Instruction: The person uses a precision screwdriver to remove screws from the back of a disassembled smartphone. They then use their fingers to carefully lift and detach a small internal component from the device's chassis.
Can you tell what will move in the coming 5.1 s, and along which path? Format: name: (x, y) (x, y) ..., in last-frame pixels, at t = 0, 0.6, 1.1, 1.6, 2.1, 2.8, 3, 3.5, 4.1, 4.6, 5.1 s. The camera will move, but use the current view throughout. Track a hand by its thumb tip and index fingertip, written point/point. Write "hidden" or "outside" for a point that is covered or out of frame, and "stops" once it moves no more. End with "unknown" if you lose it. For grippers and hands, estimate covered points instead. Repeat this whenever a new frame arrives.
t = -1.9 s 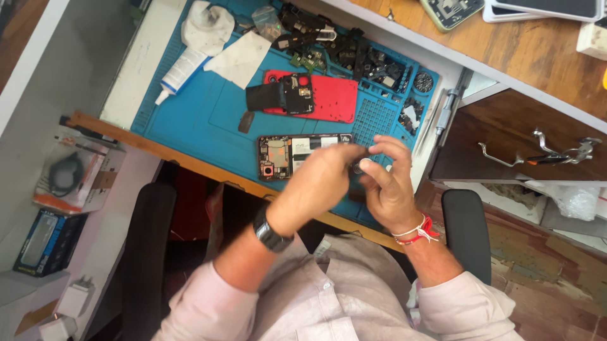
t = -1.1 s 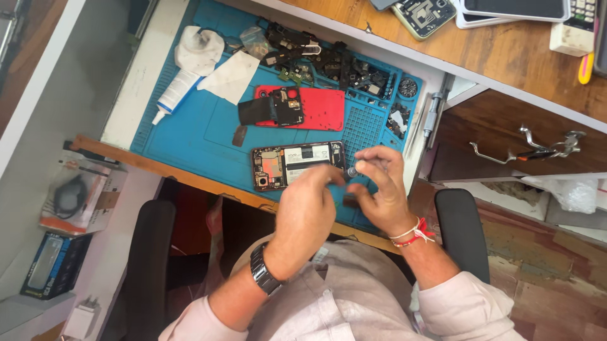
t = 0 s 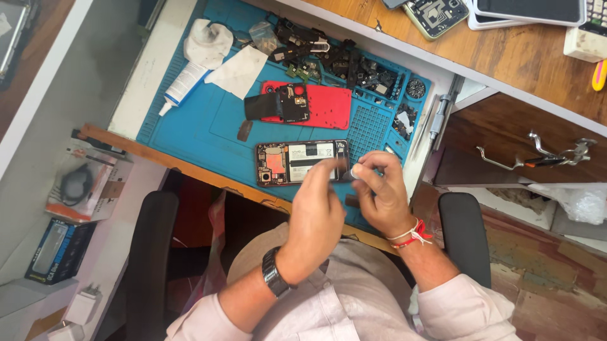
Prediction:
opened smartphone chassis: (302, 162) (302, 162) (302, 162) (302, 162) (302, 162) (302, 162) (302, 162) (302, 162) (302, 162) (306, 161) (319, 137)
silver precision screwdriver: (357, 171) (354, 166) (352, 166) (349, 162) (354, 158) (391, 147) (395, 145) (403, 150) (404, 160) (389, 163) (382, 143)
left hand: (328, 192)/(341, 172) (329, 200)/(340, 185) (326, 182)/(336, 162) (332, 172)/(334, 169) (332, 173)/(329, 170) (336, 179)/(336, 176) (338, 177)/(335, 174) (341, 169)/(341, 165) (324, 120)/(324, 115) (327, 186)/(323, 141) (337, 138)/(318, 113)
right hand: (351, 181)/(358, 165) (359, 171)/(358, 154) (361, 168)/(358, 151) (353, 170)/(355, 151) (355, 171)/(364, 146) (381, 155)/(419, 127) (385, 153)/(423, 125) (392, 155)/(427, 130) (409, 164)/(421, 128) (380, 163)/(389, 149) (367, 176)/(370, 167)

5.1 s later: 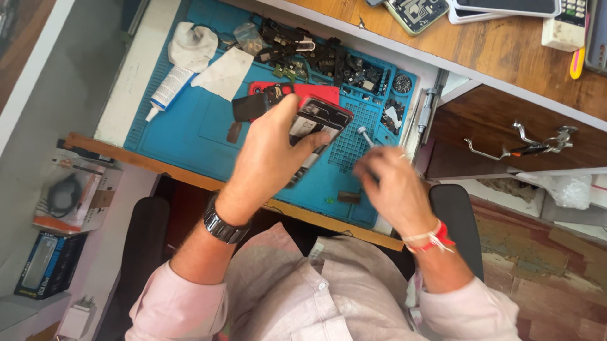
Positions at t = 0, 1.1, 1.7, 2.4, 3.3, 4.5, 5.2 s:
opened smartphone chassis: (305, 138) (314, 179) (321, 184) (330, 191) (333, 198) (337, 202) (326, 209)
thin flat metal pry tool: (349, 197) (358, 129) (371, 147) (365, 155) (368, 160) (375, 162) (370, 158)
left hand: (325, 138)/(305, 114) (335, 158)/(323, 139) (334, 159)/(330, 143) (345, 169)/(327, 161) (339, 163)/(328, 166) (351, 172)/(334, 158) (352, 194)/(346, 170)
right hand: (358, 174)/(360, 165) (365, 133)/(363, 119) (373, 155)/(378, 145) (363, 160)/(374, 152) (369, 167)/(369, 158) (381, 169)/(375, 158) (377, 162)/(373, 153)

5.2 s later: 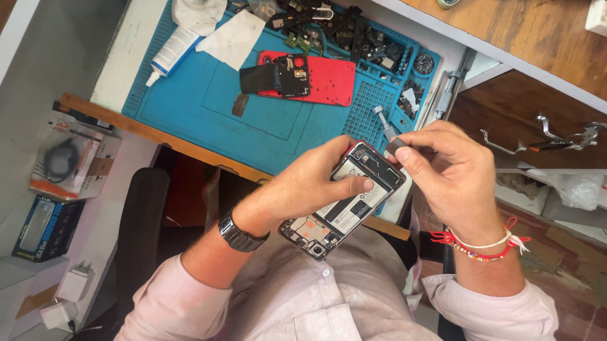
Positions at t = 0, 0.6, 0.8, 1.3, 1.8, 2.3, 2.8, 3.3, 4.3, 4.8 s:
thin flat metal pry tool: (396, 147) (382, 148) (377, 152) (382, 154) (382, 151) (382, 152) (381, 153) (379, 152) (390, 162) (397, 170)
left hand: (370, 185)/(364, 157) (373, 192)/(365, 168) (372, 189)/(362, 167) (372, 189)/(356, 171) (373, 188)/(362, 168) (377, 189)/(370, 167) (376, 187)/(373, 146) (376, 184)/(370, 148) (372, 182)/(369, 145) (373, 180)/(369, 143)
right hand: (401, 151)/(397, 142) (387, 156)/(387, 143) (381, 160)/(385, 146) (387, 161)/(388, 149) (390, 154)/(381, 151) (388, 156)/(380, 153) (386, 156)/(376, 155) (385, 157)/(377, 154) (395, 166)/(387, 160) (401, 177)/(400, 165)

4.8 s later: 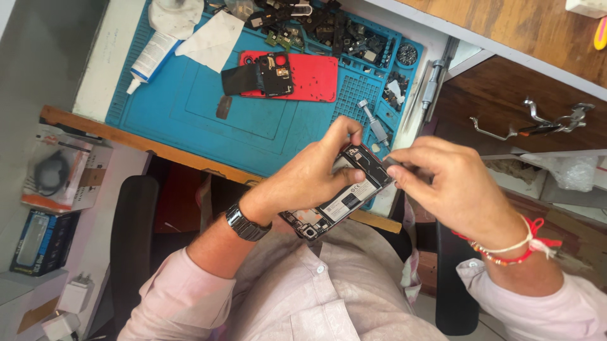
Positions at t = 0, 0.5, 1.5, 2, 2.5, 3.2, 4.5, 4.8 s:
thin flat metal pry tool: (388, 165) (388, 167) (387, 150) (383, 160) (384, 158) stops
left hand: (364, 176)/(358, 139) (366, 172)/(359, 136) (358, 163)/(353, 130) (354, 158)/(346, 131) (354, 156)/(346, 131) (356, 157)/(348, 133) (342, 151)/(345, 128) (340, 153)/(345, 129)
right hand: (392, 172)/(390, 159) (389, 179)/(391, 163) (397, 154)/(393, 147) (382, 167)/(382, 160) (383, 164)/(385, 158) (382, 161)/(382, 156) (390, 163)/(383, 153) (390, 162)/(388, 152)

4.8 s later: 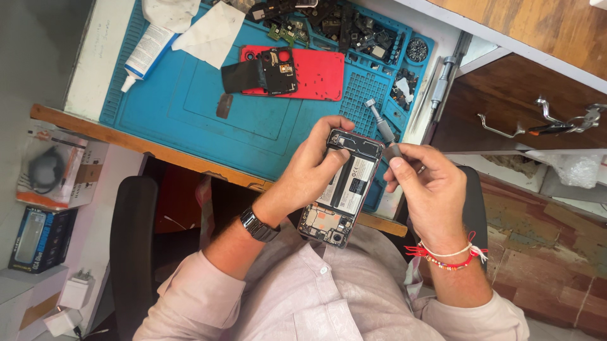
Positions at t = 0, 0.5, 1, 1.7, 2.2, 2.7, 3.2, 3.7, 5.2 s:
thin flat metal pry tool: (392, 153) (392, 154) (381, 143) (372, 148) (370, 151) (376, 147) (374, 147) stops
left hand: (343, 152)/(347, 126) (350, 156)/(347, 126) (353, 162)/(353, 130) (352, 160)/(352, 128) (352, 161)/(351, 130) (353, 158)/(351, 129) stops
right hand: (393, 161)/(392, 150) (394, 162)/(395, 150) (387, 152)/(389, 137) (375, 158)/(379, 143) (376, 161)/(376, 148) (383, 153)/(383, 141) (382, 154)/(382, 141) (381, 151)/(379, 136) (381, 144)/(374, 139)

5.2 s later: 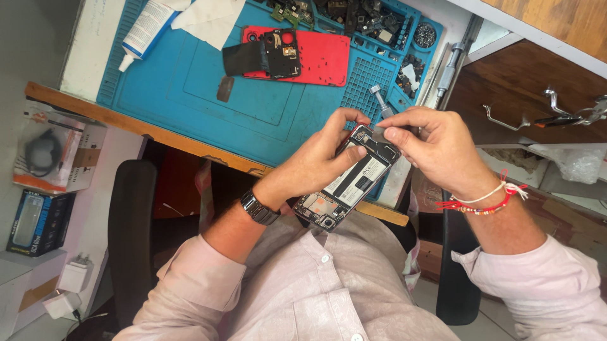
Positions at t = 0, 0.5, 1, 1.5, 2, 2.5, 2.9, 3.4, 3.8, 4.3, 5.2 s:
thin flat metal pry tool: (379, 133) (373, 134) (365, 138) (374, 125) (369, 132) (375, 130) (373, 129) (374, 132) (377, 127) (369, 134) (371, 141)
left hand: (363, 149)/(365, 121) (364, 149)/(365, 123) (366, 148)/(363, 121) (358, 145)/(355, 118) (365, 148)/(358, 120) (363, 144)/(355, 134) (365, 144)/(361, 134) stops
right hand: (389, 134)/(381, 129) (381, 135)/(375, 127) (375, 135)/(369, 128) (384, 127)/(380, 118) (380, 134)/(375, 126) (383, 132)/(380, 123) (384, 127)/(378, 121) (383, 127)/(375, 126) (389, 125)/(383, 122) (372, 145)/(375, 135) (380, 144)/(379, 137)

